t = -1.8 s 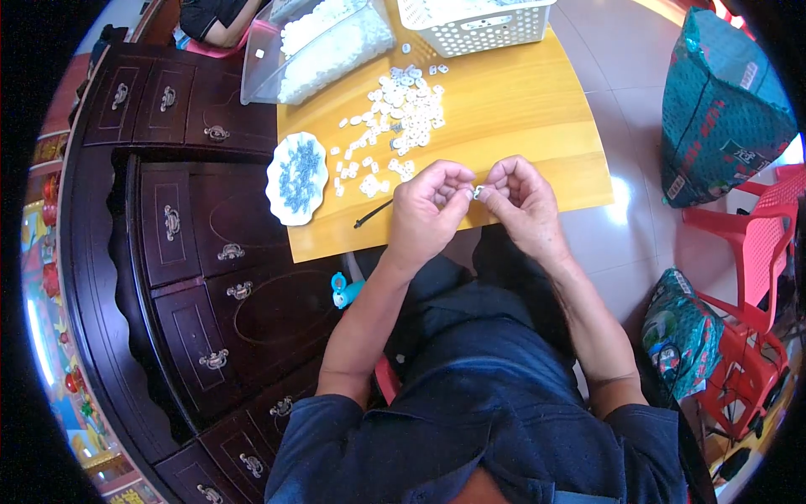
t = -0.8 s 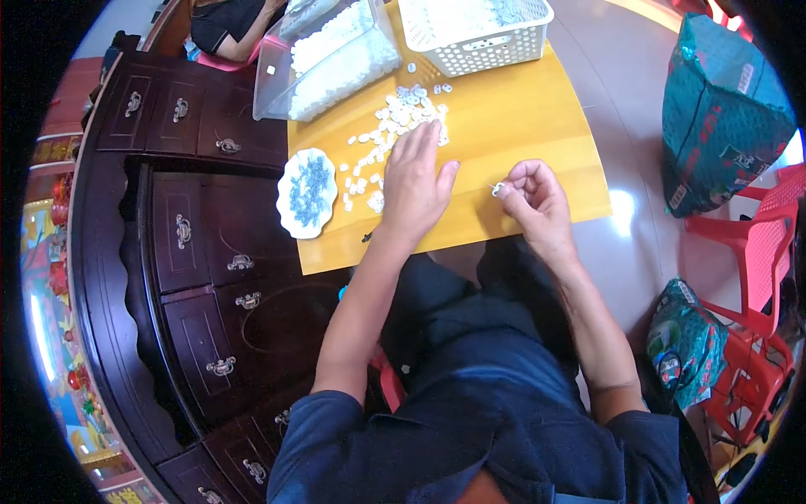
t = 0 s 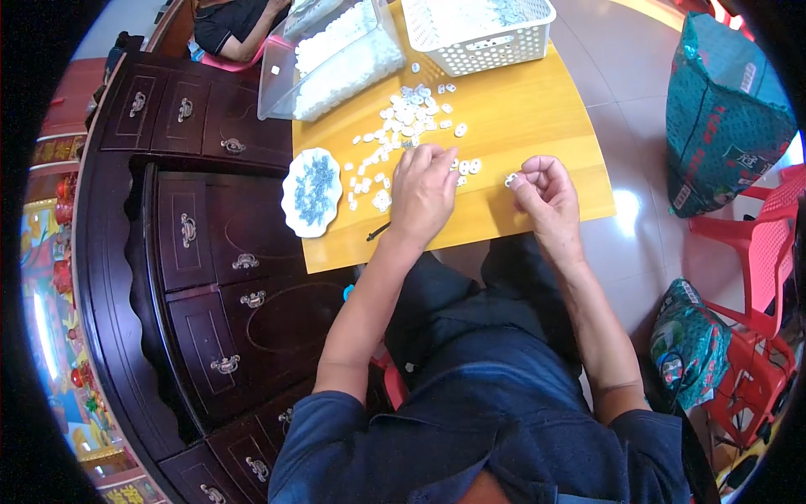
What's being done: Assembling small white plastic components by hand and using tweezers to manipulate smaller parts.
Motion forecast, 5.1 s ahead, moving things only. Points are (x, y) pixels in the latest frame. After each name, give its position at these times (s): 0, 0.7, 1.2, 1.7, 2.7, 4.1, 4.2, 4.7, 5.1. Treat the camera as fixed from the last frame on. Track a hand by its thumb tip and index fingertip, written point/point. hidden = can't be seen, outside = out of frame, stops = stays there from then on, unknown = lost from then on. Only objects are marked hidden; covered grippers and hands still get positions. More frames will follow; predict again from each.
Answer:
white oval plastic housing: (511, 180) (511, 180) (501, 187) (494, 194) (489, 196) (484, 201) (485, 202) (489, 198) (485, 190)
white oval two-hole plastic cover: (463, 166) (463, 166) (467, 178) (478, 189) (486, 194) (485, 199) (485, 200) (488, 197) (485, 189)
left hand: (456, 176)/(455, 153) (467, 172)/(463, 164) (464, 185)/(466, 168) (472, 196)/(479, 178) (486, 207)/(492, 184) (490, 208)/(492, 185) (490, 208)/(492, 186) (494, 205)/(495, 185) (487, 197)/(487, 181)
right hand: (515, 179)/(523, 167) (515, 179)/(522, 168) (505, 186)/(513, 174) (497, 194)/(504, 181) (491, 198)/(488, 196) (495, 198)/(483, 206) (496, 198)/(484, 206) (499, 193)/(486, 203) (499, 187)/(485, 198)

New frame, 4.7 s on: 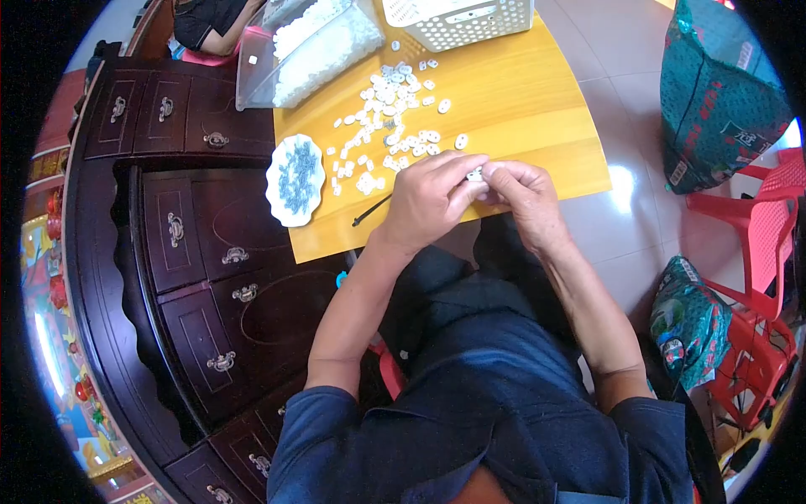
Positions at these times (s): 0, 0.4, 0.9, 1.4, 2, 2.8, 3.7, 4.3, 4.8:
left hand: (482, 182)/(482, 161) (475, 174)/(474, 157) (412, 31)/(405, 10) (374, 82)/(393, 69) (420, 139)/(421, 132) (467, 185)/(461, 181) (392, 141)/(387, 138) (393, 143)/(391, 140) (390, 133)/(386, 136)

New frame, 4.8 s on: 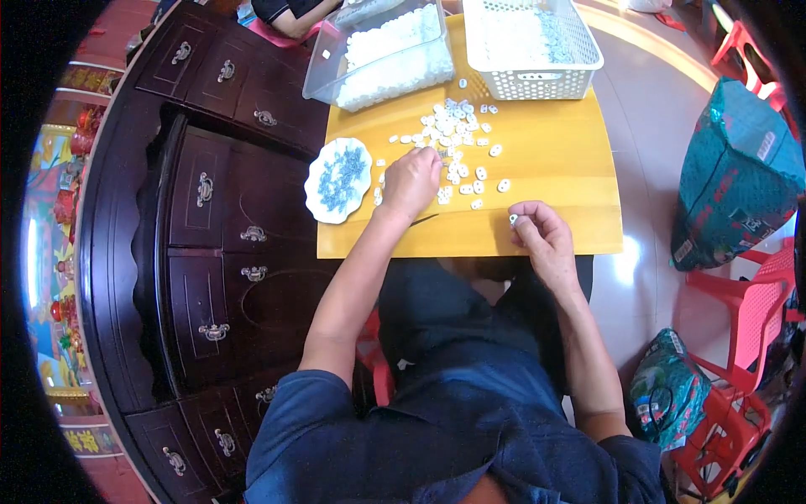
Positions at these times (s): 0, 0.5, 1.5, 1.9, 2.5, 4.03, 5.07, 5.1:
left hand: (439, 163)/(434, 164) (437, 166)/(432, 166) (506, 228)/(500, 221) (497, 220)/(490, 220) (444, 161)/(440, 163) (493, 224)/(491, 224) stops
right hand: (518, 217)/(512, 213) (523, 221)/(515, 219) (515, 223)/(508, 231) (519, 217)/(515, 223) (525, 216)/(522, 220) (513, 222)/(511, 215) (510, 226)/(508, 223) (510, 226)/(508, 223)

